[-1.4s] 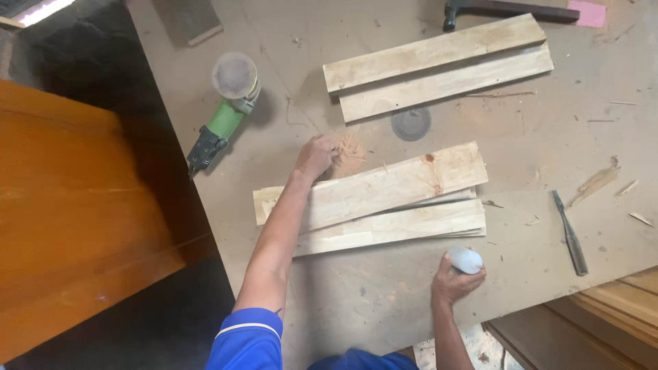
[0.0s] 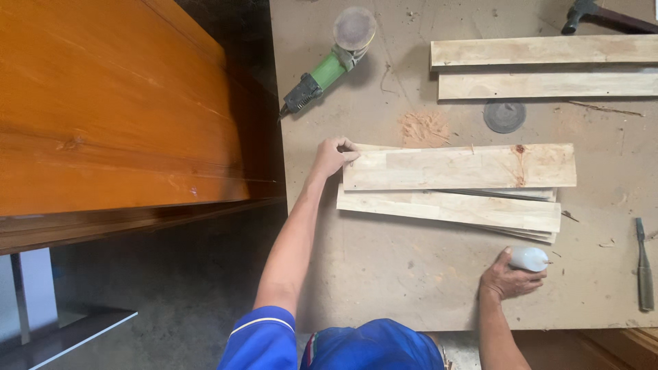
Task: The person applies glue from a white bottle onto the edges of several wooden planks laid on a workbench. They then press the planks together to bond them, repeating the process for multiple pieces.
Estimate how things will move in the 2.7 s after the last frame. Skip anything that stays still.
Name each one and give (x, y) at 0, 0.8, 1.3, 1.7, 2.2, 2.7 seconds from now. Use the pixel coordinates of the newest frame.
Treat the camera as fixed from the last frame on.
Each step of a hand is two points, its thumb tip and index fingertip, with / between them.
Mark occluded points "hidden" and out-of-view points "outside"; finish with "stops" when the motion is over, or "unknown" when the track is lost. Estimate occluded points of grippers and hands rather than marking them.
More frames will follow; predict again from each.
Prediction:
left hand: (357, 156)/(356, 155) (356, 149)/(358, 155) (361, 153)/(359, 152) (355, 160)/(334, 138) (359, 156)/(346, 143) (350, 150)/(340, 135)

